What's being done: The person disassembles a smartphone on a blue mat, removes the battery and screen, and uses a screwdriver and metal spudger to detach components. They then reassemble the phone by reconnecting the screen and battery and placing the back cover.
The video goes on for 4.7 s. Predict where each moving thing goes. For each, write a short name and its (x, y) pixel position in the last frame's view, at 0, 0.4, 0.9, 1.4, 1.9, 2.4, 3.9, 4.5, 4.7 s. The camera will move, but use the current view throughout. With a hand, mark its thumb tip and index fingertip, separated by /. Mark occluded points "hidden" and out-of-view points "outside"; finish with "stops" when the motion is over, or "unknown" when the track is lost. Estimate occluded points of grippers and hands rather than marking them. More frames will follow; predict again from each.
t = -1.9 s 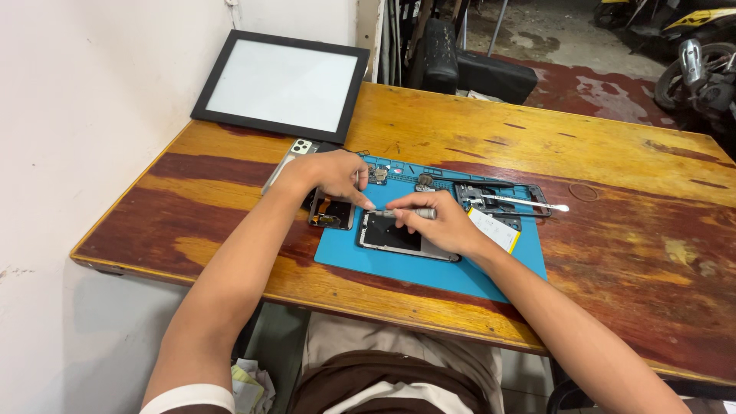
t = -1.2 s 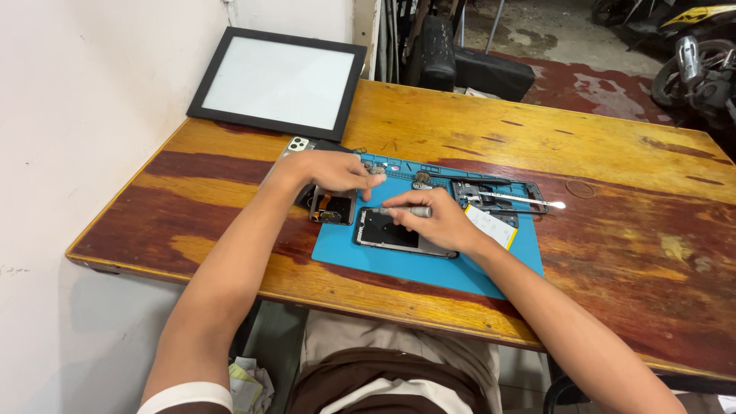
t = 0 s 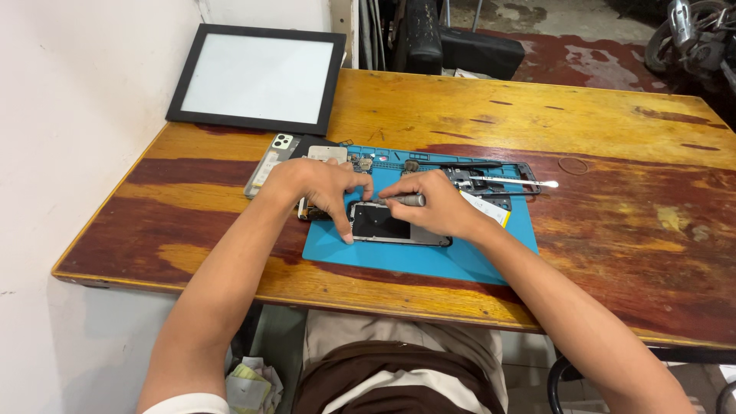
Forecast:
silver precision screwdriver: (404, 200) (406, 200) (414, 192) (426, 186) (434, 180) (439, 176) stops
right hand: (391, 207)/(382, 196) (395, 211)/(384, 200) (397, 199)/(397, 194) (401, 187)/(412, 189) (409, 182)/(426, 191) (418, 178)/(444, 189) (423, 176)/(438, 187) (416, 179)/(428, 187) (416, 178)/(428, 185)

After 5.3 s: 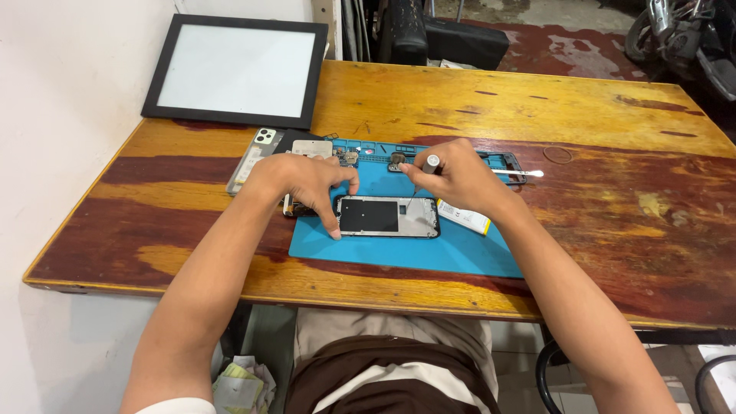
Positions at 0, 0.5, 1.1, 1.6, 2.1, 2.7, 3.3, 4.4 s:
right hand: (403, 170)/(415, 179) (405, 172)/(417, 181) (415, 170)/(435, 180) (415, 169)/(438, 182) (415, 168)/(437, 180) (416, 171)/(438, 182) (416, 171)/(436, 182) (417, 170)/(442, 182)

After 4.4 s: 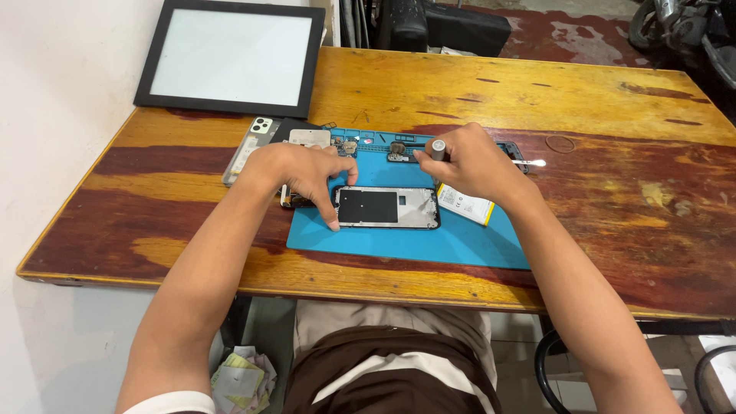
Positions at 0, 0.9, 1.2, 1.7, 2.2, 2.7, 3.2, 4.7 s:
smartphone mid-frame chassis: (388, 207) (387, 207) (388, 207) (388, 207) (388, 207) (387, 209) (384, 210) (374, 216)
silver precision screwdriver: (438, 153) (427, 166) (424, 173) (424, 173) (424, 173) (420, 188) (405, 192) (359, 194)
left hand: (329, 232)/(348, 186) (329, 233)/(348, 186) (329, 233)/(348, 185) (328, 233)/(346, 185) (328, 232)/(347, 185) (330, 233)/(346, 185) (343, 219)/(343, 187) (345, 176)/(346, 186)
right hand: (417, 159)/(443, 172) (415, 173)/(442, 179) (409, 179)/(434, 191) (409, 178)/(429, 190) (410, 181)/(432, 194) (400, 179)/(424, 196) (386, 174)/(404, 200) (362, 192)/(349, 194)

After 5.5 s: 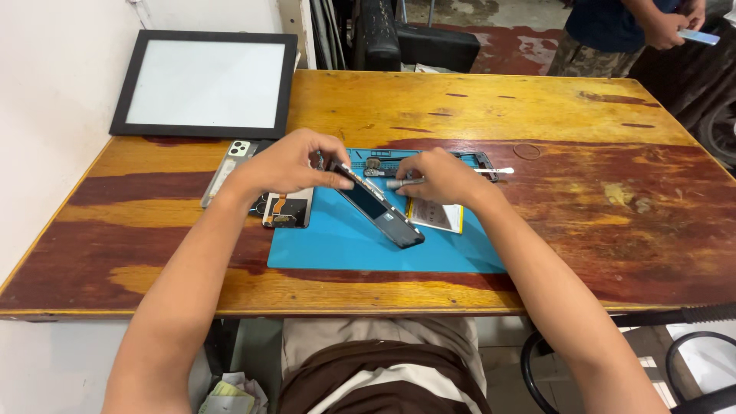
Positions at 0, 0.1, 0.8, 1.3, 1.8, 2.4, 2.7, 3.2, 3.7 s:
smartphone mid-frame chassis: (376, 206) (371, 193) (302, 135) (265, 141) (294, 140) (340, 156) (341, 155) (333, 147) (328, 141)
silver precision screwdriver: (405, 183) (402, 187) (336, 266) (336, 266) (336, 266) (336, 266) (336, 266) (336, 266) hidden
phone screen panel with orange flex cable: (290, 204) (290, 204) (290, 204) (304, 206) (385, 137) (394, 149) (388, 159) (379, 177) (385, 173)
left hand: (350, 191)/(346, 180) (350, 172)/(347, 166) (280, 72)/(289, 81) (178, 71)/(253, 87) (247, 66)/(281, 93) (336, 106)/(351, 116) (306, 100)/(362, 122) (296, 100)/(344, 113) (347, 134)/(341, 112)
right hand: (401, 194)/(401, 181) (401, 196)/(400, 181) (375, 171)/(381, 168) (324, 172)/(329, 173) (404, 111)/(376, 113) (395, 122)/(389, 131) (376, 148)/(380, 122) (364, 192)/(361, 145) (266, 395)/(242, 385)

